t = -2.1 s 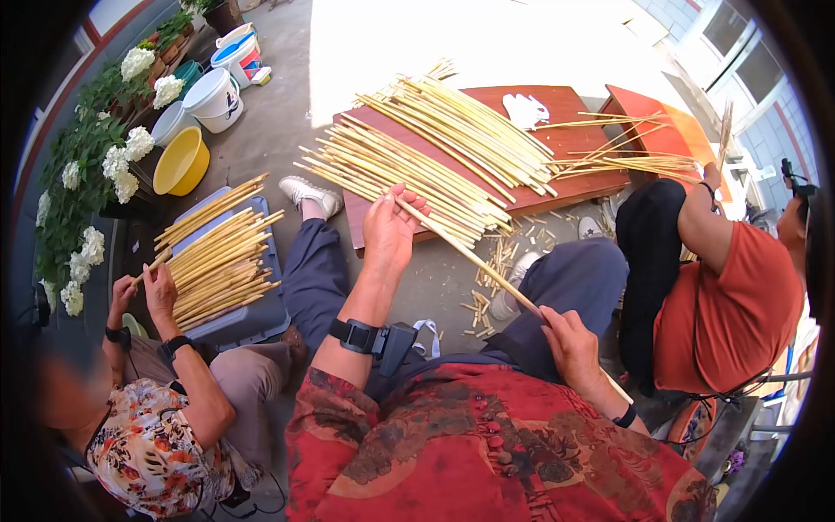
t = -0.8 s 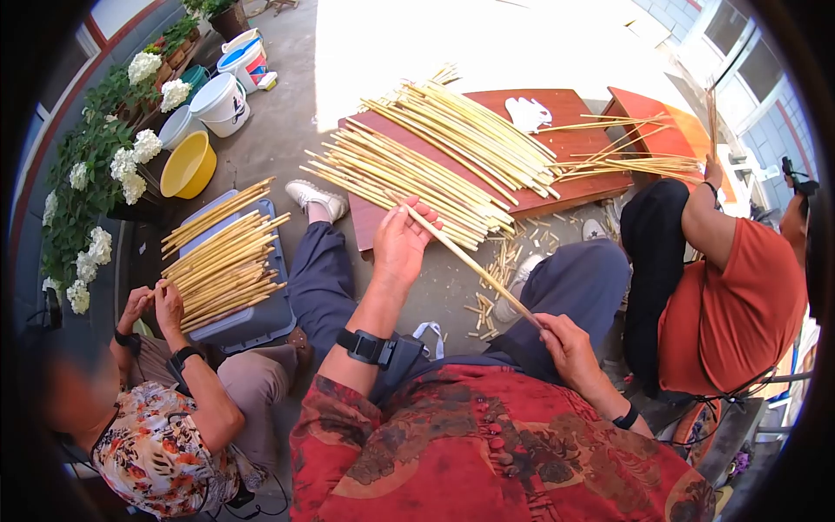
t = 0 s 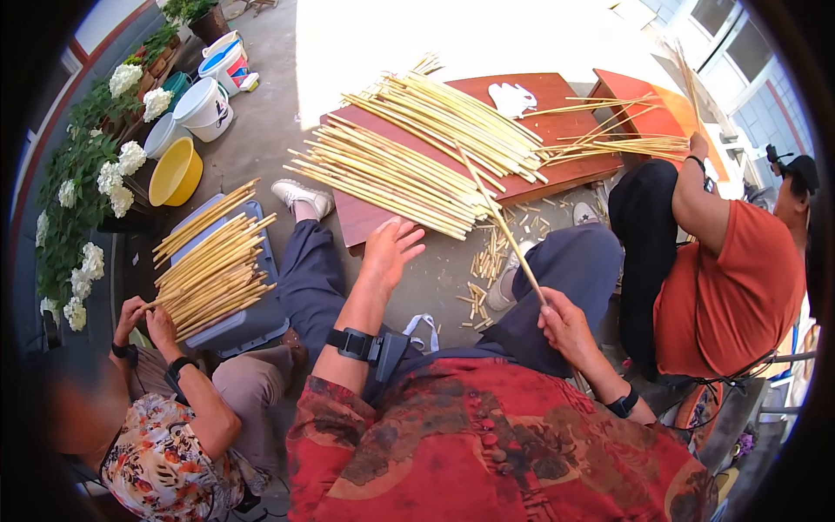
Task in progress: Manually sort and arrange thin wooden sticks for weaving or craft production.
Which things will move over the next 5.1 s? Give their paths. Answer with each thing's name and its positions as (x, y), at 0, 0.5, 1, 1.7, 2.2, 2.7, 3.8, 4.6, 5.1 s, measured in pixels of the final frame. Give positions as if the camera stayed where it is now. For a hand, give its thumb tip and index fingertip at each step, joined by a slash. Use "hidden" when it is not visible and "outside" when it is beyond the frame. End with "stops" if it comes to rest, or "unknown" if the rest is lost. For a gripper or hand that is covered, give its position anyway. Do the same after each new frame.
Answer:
thin stick with reddish-brown streak: (518, 252) (516, 210) (483, 257) (542, 137) (423, 216) (433, 242) (446, 240) (461, 247) (486, 256)
left hand: (398, 222)/(403, 221) (414, 241)/(425, 239) (438, 233)/(451, 229) (425, 242)/(437, 241) (397, 204)/(410, 190) (339, 194)/(353, 181) (404, 221)/(421, 212) (410, 222)/(426, 214) (353, 183)/(368, 170)
right hand: (544, 305)/(536, 289) (542, 278)/(536, 254) (532, 288)/(522, 266) (591, 231)/(585, 204) (535, 275)/(519, 258) (560, 323)/(550, 307) (549, 300)/(541, 282) (554, 301)/(549, 284) (583, 319)/(581, 305)

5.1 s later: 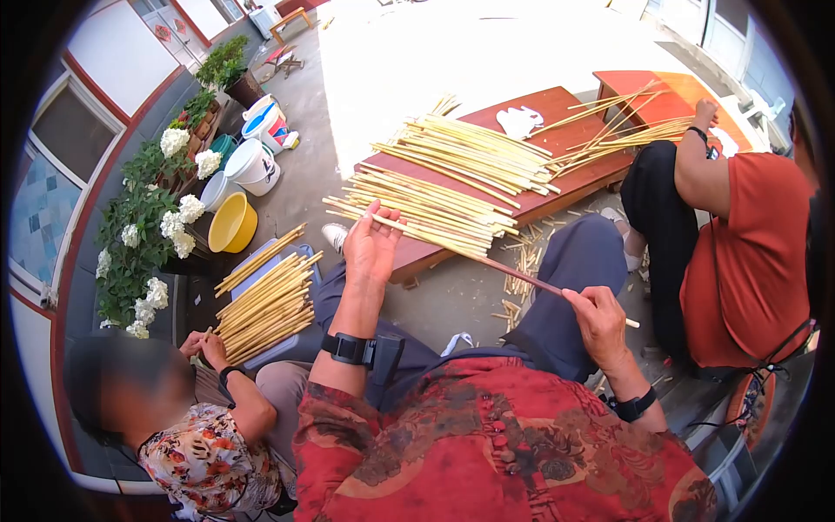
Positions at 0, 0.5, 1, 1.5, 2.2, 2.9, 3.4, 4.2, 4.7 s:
thin stick with reddish-brown streak: (475, 257) (472, 234) (443, 201) (387, 183) (402, 161) (407, 169) (416, 164) (414, 165) (410, 171)
left hand: (365, 212)/(378, 201) (404, 202)/(417, 193) (377, 174)/(386, 168) (379, 182)/(384, 176) (444, 181)/(446, 176) (404, 162)/(407, 155) (451, 180)/(457, 176) (431, 174)/(440, 171) (444, 185)/(447, 181)
right hand: (582, 307)/(571, 291) (568, 284)/(560, 268) (526, 246)/(516, 228) (457, 196)/(447, 186) (459, 195)/(453, 187) (481, 207)/(470, 191) (478, 201)/(470, 186) (477, 202)/(468, 186) (472, 208)/(463, 192)

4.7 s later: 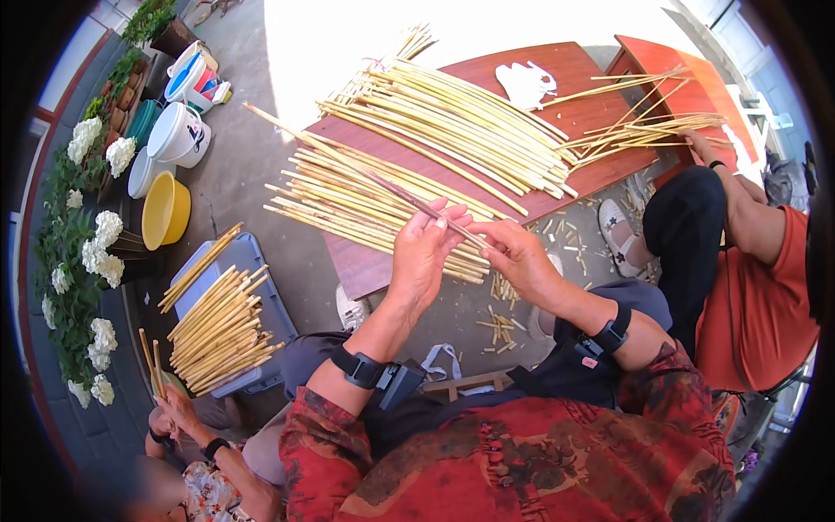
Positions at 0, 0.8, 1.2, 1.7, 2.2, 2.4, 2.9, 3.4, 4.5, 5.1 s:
thin stick with reddish-brown streak: (386, 185) (372, 193) (389, 202) (393, 211) (402, 198) (401, 194) (401, 193) (409, 205) (377, 187) (397, 180)
left hand: (445, 219)/(445, 201) (352, 183)/(359, 169) (324, 179)/(333, 166) (294, 178)/(302, 163) (338, 177)/(349, 160) (366, 183)/(378, 169) (365, 181)/(380, 170) (281, 177)/(293, 164) (344, 176)/(357, 168) (444, 211)/(453, 203)
right hand: (484, 255)/(473, 229) (491, 256)/(476, 230) (505, 251)/(492, 228) (489, 255)/(476, 238) (498, 249)/(485, 230) (497, 246)/(486, 227) (489, 244)/(478, 222) (502, 235)/(487, 214) (495, 246)/(483, 237) (487, 247)/(481, 231)

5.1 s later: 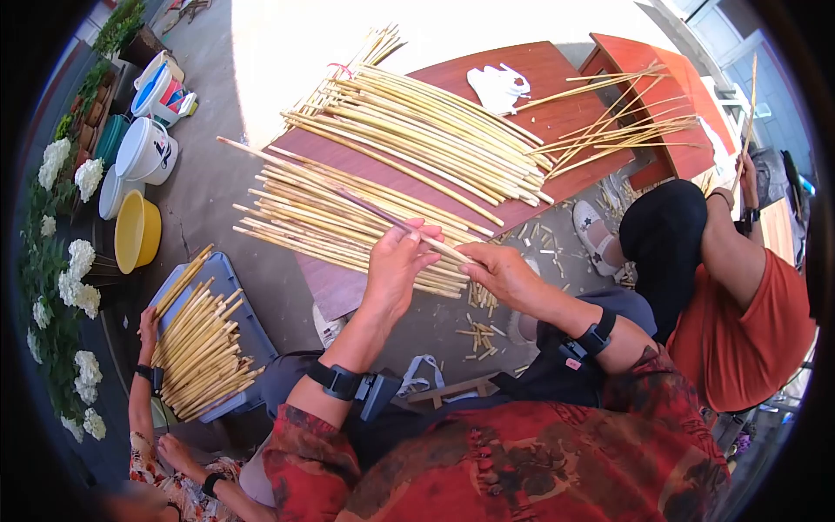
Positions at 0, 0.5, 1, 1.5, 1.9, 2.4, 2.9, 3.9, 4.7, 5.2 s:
thin stick with reddish-brown streak: (364, 205) (373, 198) (383, 191) (391, 179) (392, 187) (364, 190) (363, 193) (376, 186) stops
long plain yellow stick: (398, 159) (398, 159) (398, 159) (398, 159) (398, 159) (398, 159) (398, 159) (398, 159) (398, 159) (362, 148)
left hand: (415, 235)/(423, 225) (419, 231)/(426, 220) (419, 221)/(426, 207) (451, 253)/(452, 228) (416, 229)/(418, 208) (409, 232)/(418, 218) (380, 226)/(387, 217) (382, 240)/(397, 232) (349, 229)/(365, 216) (358, 229)/(374, 218)
right hand: (462, 269)/(454, 252) (460, 268)/(447, 266) (460, 266)/(444, 271) (453, 269)/(453, 271) (443, 285)/(435, 290) (457, 280)/(453, 272) (489, 249)/(490, 242) (482, 229)/(480, 226) (482, 227)/(478, 223) (463, 201)/(459, 195)

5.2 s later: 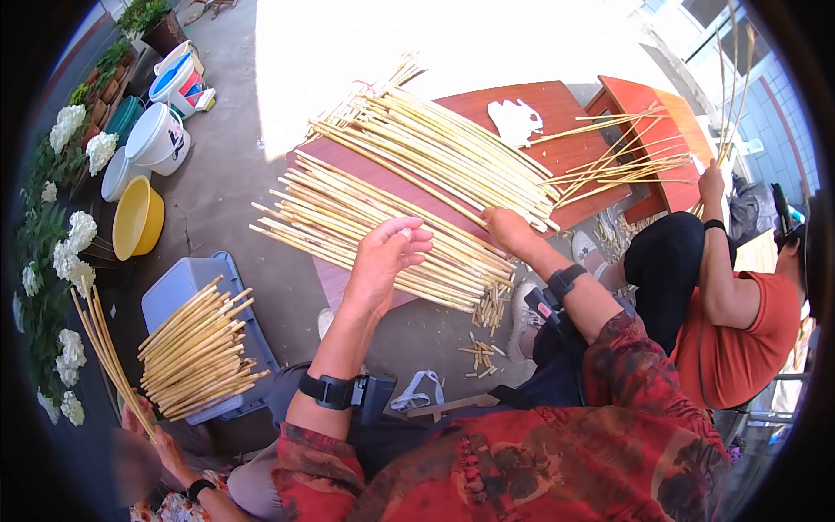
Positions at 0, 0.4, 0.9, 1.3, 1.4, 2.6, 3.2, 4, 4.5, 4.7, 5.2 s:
long plain yellow stick: (403, 164) (401, 170) (394, 169) (377, 223) (394, 245) (392, 190) (385, 168) (393, 189) (399, 240) (430, 230) (458, 218)
left hand: (412, 234)/(425, 226) (401, 238)/(414, 230) (400, 215)/(410, 206) (331, 194)/(350, 183) (288, 189)/(307, 177) (414, 209)/(429, 191) (423, 204)/(426, 189) (407, 208)/(418, 195) (321, 187)/(335, 170) (391, 203)/(404, 190) (452, 222)/(462, 210)
right hand: (489, 225)/(485, 219) (476, 218)/(476, 214) (446, 240)/(444, 234) (477, 294)/(477, 283) (516, 315)/(514, 304) (470, 256)/(449, 272) (471, 251)/(461, 254) (482, 275)/(464, 282) (493, 309)/(476, 324) (501, 298)/(486, 314) (505, 282)/(485, 298)

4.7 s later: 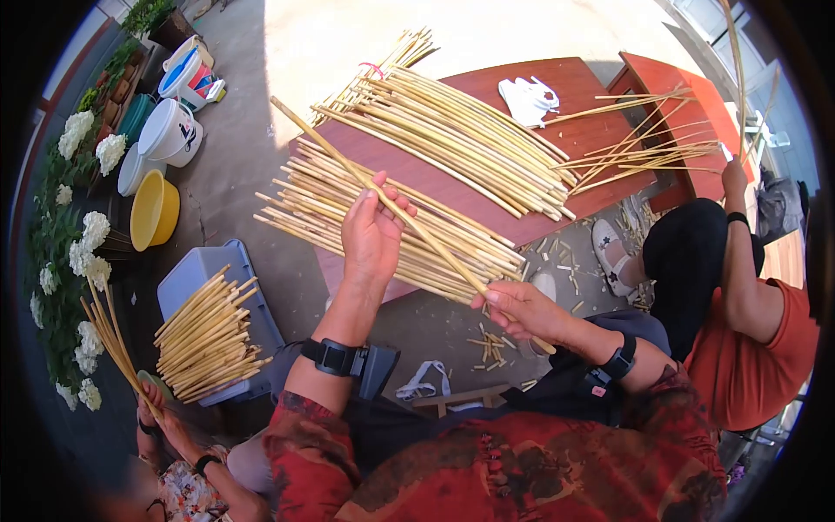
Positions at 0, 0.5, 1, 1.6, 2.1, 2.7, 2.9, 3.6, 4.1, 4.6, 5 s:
long plain yellow stick: (408, 221) (436, 207) (420, 206) (507, 100) (425, 100) (416, 113) (387, 183) (381, 214) (383, 215) (409, 204) (417, 207)
left hand: (370, 192)/(386, 176) (435, 210)/(449, 196) (405, 192)/(422, 181) (424, 205)/(433, 191) (416, 215)/(425, 208) (399, 194)/(415, 181) (420, 196)/(433, 182) (360, 187)/(373, 168) (361, 195)/(377, 179) (417, 223)/(431, 211) (422, 218)/(436, 204)
right hand: (490, 294)/(475, 310) (496, 277)/(475, 293) (483, 282)/(466, 287) (524, 181)/(501, 168) (501, 205)/(498, 168) (488, 202)/(481, 184) (461, 244)/(455, 223) (457, 325)/(454, 317) (460, 326)/(473, 320) (456, 302)/(451, 298) (465, 308)/(450, 308)

